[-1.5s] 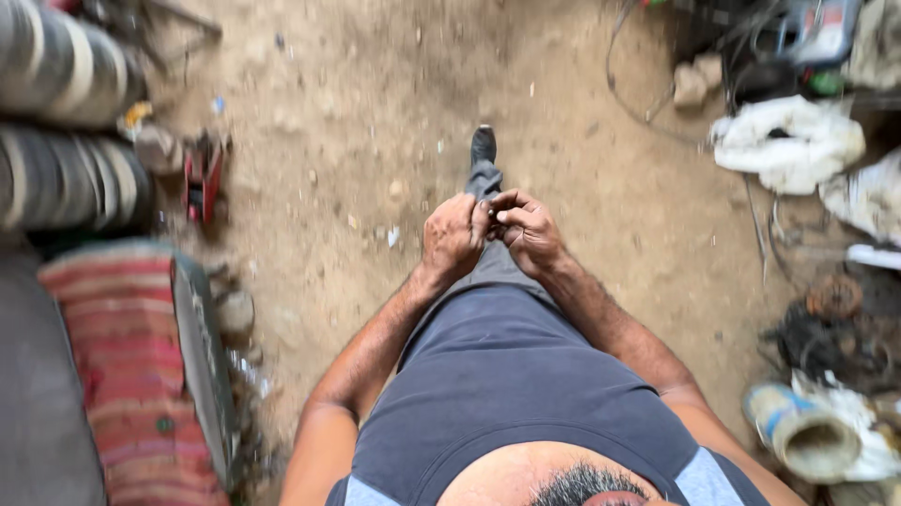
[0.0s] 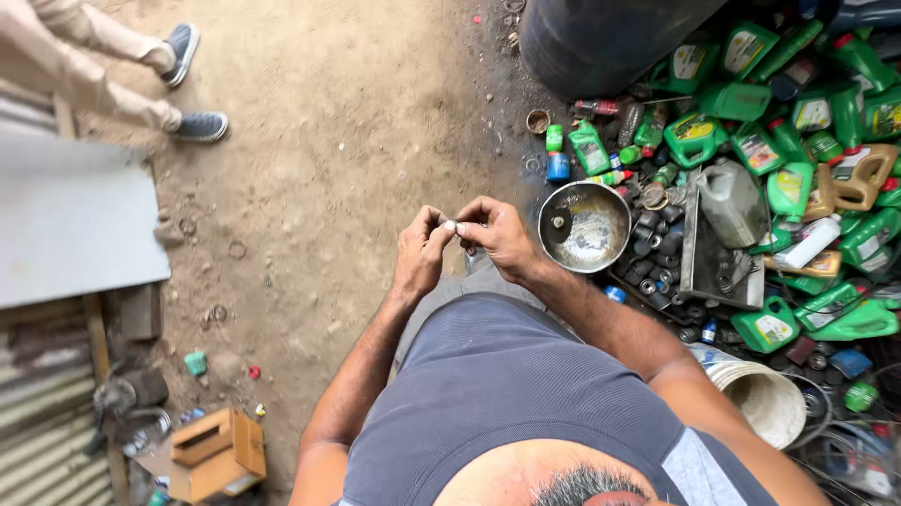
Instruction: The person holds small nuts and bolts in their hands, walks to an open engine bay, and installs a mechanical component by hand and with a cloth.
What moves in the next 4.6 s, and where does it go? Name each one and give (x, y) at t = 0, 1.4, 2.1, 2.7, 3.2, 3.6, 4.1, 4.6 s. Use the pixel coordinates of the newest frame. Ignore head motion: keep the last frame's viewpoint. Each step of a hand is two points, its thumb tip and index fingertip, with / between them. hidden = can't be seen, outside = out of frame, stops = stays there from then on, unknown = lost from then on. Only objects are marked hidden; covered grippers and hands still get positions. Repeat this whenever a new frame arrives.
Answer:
small metal nuts and bolts: (455, 225) outside outside outside outside outside outside outside
left hand: (445, 220)/(442, 231) outside outside outside outside outside outside outside
right hand: (458, 226)/(459, 222) outside outside outside outside outside outside outside

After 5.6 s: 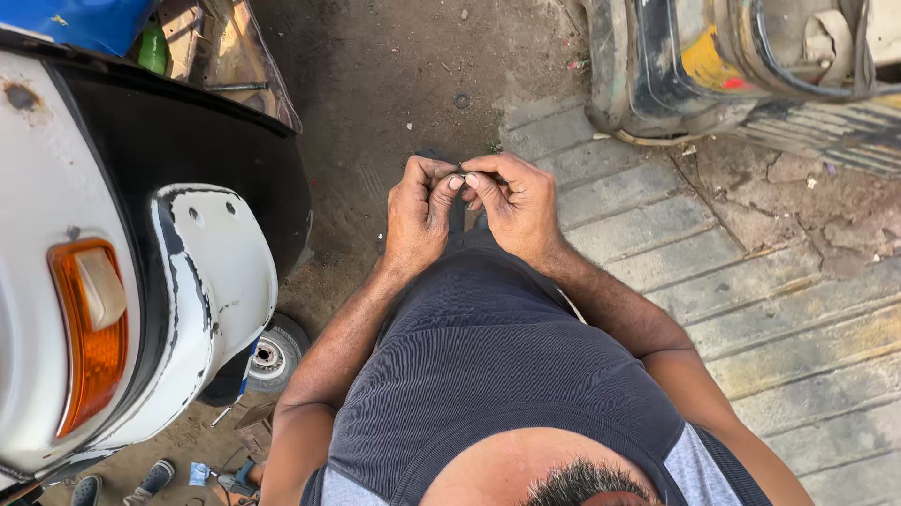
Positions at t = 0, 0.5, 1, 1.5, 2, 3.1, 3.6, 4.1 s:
small metal nuts and bolts: (462, 174) outside outside outside outside outside outside outside
left hand: (457, 178)/(450, 175) outside outside outside outside outside outside outside
right hand: (472, 175)/(468, 166) outside outside outside outside outside outside outside

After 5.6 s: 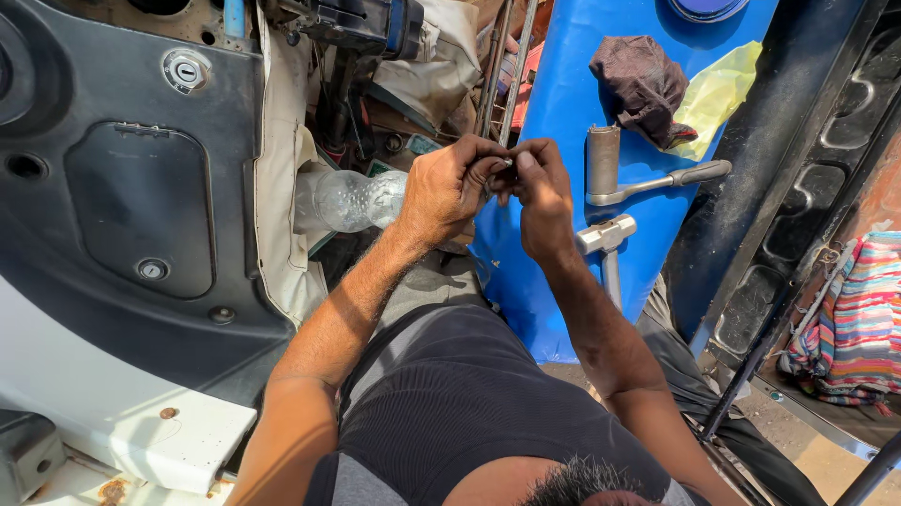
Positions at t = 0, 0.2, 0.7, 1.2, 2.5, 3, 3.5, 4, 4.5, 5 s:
small metal nuts and bolts: (508, 160) (512, 173) (534, 199) (531, 233) (391, 482) outside outside outside outside outside
left hand: (500, 158)/(498, 148) (505, 173)/(504, 158) (541, 215)/(544, 188) (528, 239)/(516, 202) (390, 493)/(391, 470) outside outside outside outside outside
right hand: (523, 158)/(513, 159) (513, 178)/(521, 161) (541, 205)/(546, 194) (533, 239)/(540, 239) (396, 479)/(396, 474) outside outside outside outside outside

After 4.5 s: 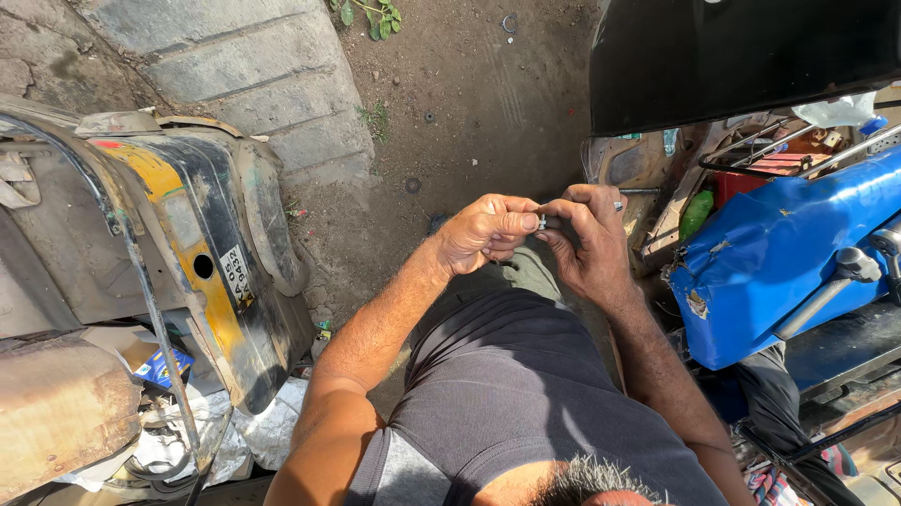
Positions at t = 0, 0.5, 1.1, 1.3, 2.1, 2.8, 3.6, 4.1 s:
small metal nuts and bolts: (542, 222) (548, 223) (555, 232) (560, 228) (612, 261) (737, 266) outside hidden
left hand: (533, 218)/(544, 230) (538, 213)/(542, 221) (544, 226)/(552, 228) (547, 226)/(557, 232) (608, 254)/(613, 260) (755, 236)/(766, 255) outside outside
right hand: (536, 232)/(546, 212) (539, 237)/(548, 213) (548, 246)/(556, 221) (553, 238)/(562, 216) (612, 275)/(619, 252) (759, 299)/(790, 299) outside outside

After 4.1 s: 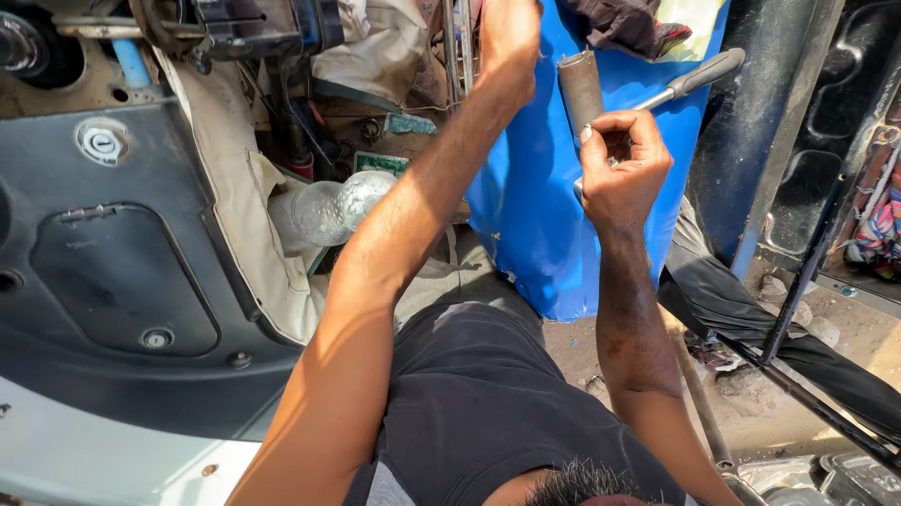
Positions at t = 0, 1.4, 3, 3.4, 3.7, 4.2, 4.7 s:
small metal nuts and bolts: hidden (529, 32) outside outside outside hidden hidden
left hand: outside outside outside outside (519, 18)/(524, 29) outside outside
right hand: (587, 125)/(597, 126) (580, 23)/(581, 10) outside (567, 9)/(569, 1) outside outside outside

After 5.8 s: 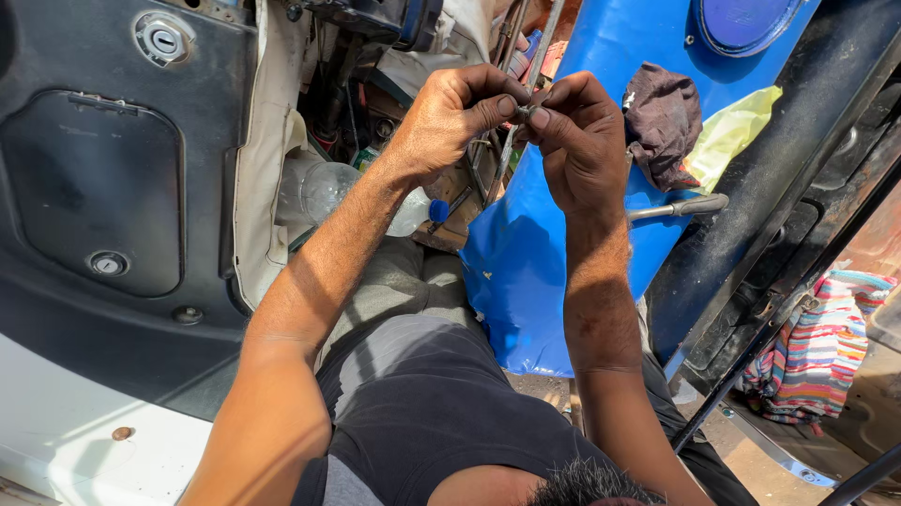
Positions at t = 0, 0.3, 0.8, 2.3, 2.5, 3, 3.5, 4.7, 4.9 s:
small metal nuts and bolts: (525, 111) (486, 88) (401, 48) hidden hidden hidden hidden hidden hidden
black steering column assembly: (377, 18) (377, 18) (377, 18) (396, 4) outside outside outside outside outside
left hand: (517, 105)/(526, 99) (478, 85)/(490, 80) (387, 52)/(388, 47) outside outside outside outside outside outside
right hand: (541, 112)/(549, 100) (497, 97)/(502, 89) (427, 56)/(399, 27) (395, 63)/outside (409, 55)/outside (423, 30)/outside (426, 17)/outside (424, 18)/outside (419, 24)/outside

